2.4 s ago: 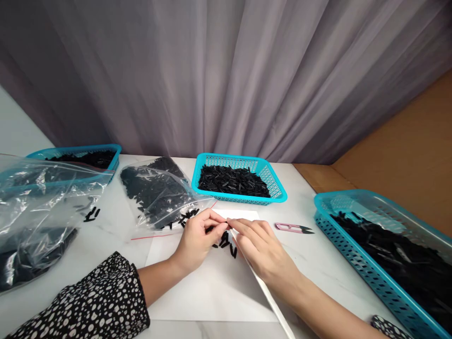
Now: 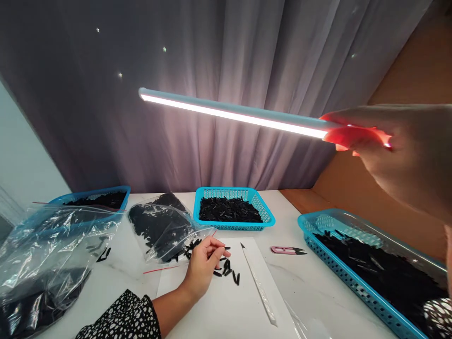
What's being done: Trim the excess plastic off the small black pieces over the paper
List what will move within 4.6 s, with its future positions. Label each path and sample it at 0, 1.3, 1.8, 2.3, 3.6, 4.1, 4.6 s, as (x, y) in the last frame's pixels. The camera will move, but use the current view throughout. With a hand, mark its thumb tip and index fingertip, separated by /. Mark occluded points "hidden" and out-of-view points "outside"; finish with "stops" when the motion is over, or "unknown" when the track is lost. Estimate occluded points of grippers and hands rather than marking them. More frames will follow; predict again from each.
LED tube lamp: (265, 119) (269, 135) (262, 109) stops
right hand: (335, 131)/(320, 128) (310, 138)/(301, 143) (264, 218)/(262, 227) (237, 241)/(232, 240) unknown

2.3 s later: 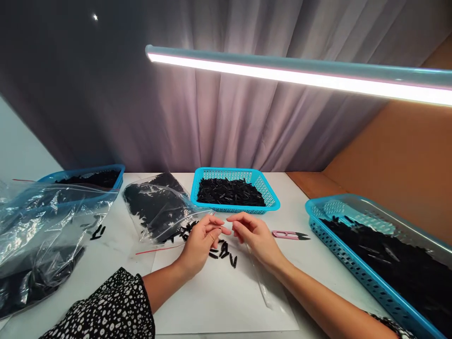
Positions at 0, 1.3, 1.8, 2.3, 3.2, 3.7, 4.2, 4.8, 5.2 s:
small black plastic piece: (222, 223) (226, 231) (224, 235) (226, 231) (229, 234) (230, 235) (230, 236) (237, 223) hidden
left hand: (225, 227)/(222, 226) (225, 232)/(223, 231) (225, 234)/(224, 233) (226, 227)/(222, 232) (229, 233)/(225, 235) stops

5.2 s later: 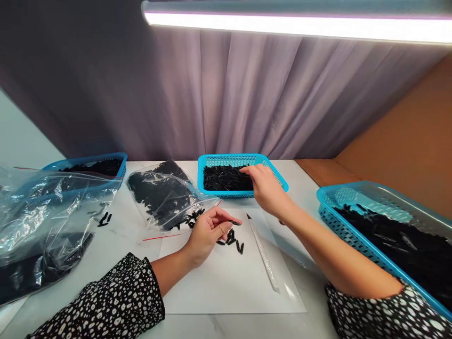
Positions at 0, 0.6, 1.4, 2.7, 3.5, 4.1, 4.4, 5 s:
small black plastic piece: hidden hidden (241, 239) (240, 219) (240, 221) (238, 232) (250, 215) (237, 223)
left hand: (234, 222)/(231, 222) (229, 231)/(230, 218) (235, 223)/(231, 217) (229, 214)/(228, 215) (229, 219)/(229, 221) (222, 206)/(233, 229) (228, 211)/(238, 223) (234, 221)/(230, 217)
right hand: (250, 179)/(238, 177) (286, 195)/(282, 205) (249, 236)/(247, 241) (243, 219)/(243, 219) (244, 220)/(244, 222) (241, 227)/(243, 234) (252, 212)/(257, 219) (240, 225)/(237, 220)

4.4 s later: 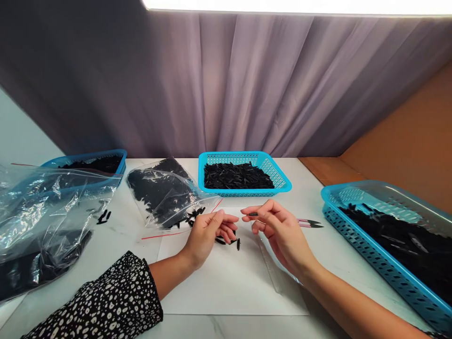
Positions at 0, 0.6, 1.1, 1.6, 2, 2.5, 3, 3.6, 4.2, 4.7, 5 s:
small black plastic piece: (252, 214) (238, 222) (244, 217) (248, 214) (247, 213) (248, 210) (254, 209) (233, 218) (241, 217) stops
left hand: (229, 210)/(239, 222) (235, 221)/(230, 215) (268, 313)/(255, 311) (183, 203)/(185, 193) (191, 199)/(185, 195) (198, 202)/(194, 201) (211, 200)/(206, 215) (237, 208)/(236, 224) (237, 211)/(243, 226) stops
right hand: (254, 211)/(259, 218) (241, 224)/(238, 219) (249, 214)/(248, 220) (253, 210)/(256, 223) (252, 208)/(255, 223) (251, 207)/(256, 220) (255, 204)/(260, 215) (236, 220)/(233, 219) (245, 211)/(253, 225) (246, 213)/(251, 227) (250, 211)/(255, 226)

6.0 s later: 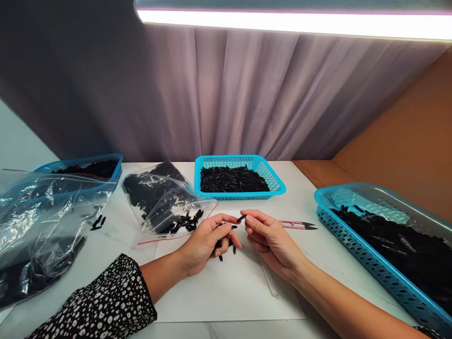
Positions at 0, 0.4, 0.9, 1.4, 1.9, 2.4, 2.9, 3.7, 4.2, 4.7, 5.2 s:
handful of small black plastic pieces: (218, 244) (221, 242) (220, 242) (219, 242) (220, 235) (219, 244) (221, 245) (219, 246) (223, 248) (222, 246) (217, 235)
left hand: (236, 223)/(239, 225) (238, 225)/(241, 229) (238, 223)/(232, 230) (238, 221)/(232, 234) (242, 229)/(235, 240) (239, 227)/(233, 236) (242, 228)/(234, 239) (240, 225)/(234, 236) (245, 229)/(236, 240) (240, 224)/(235, 236) (231, 213)/(228, 229)
right hand: (246, 216)/(240, 214) (243, 216)/(239, 217) (244, 217)/(241, 219) (235, 223)/(236, 229) (237, 226)/(241, 233) (244, 216)/(243, 223) (237, 224)/(240, 233) (239, 218)/(239, 229) (240, 225)/(242, 232) (246, 212)/(247, 221) (310, 184)/(299, 187)

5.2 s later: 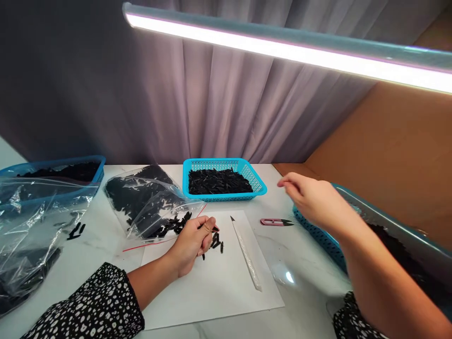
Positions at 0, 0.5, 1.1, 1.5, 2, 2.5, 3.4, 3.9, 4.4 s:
handful of small black plastic pieces: (206, 237) (202, 242) (204, 238) (206, 235) (208, 232) (206, 229) (205, 228) (205, 230) (201, 230)
left hand: (219, 215)/(216, 231) (212, 212)/(212, 228) (221, 220)/(221, 235) (214, 214)/(211, 234) (226, 227)/(223, 223) (227, 223)/(216, 226) (225, 221)/(223, 224) (223, 225)/(224, 220) (222, 221)/(216, 223)
right hand: (287, 186)/(279, 189) (215, 213)/(213, 212) (228, 226)/(224, 224) (229, 224)/(229, 225) (231, 222)/(232, 224) (227, 227)/(224, 222) (228, 222)/(229, 227) (227, 223)/(228, 224) (229, 221)/(230, 220)

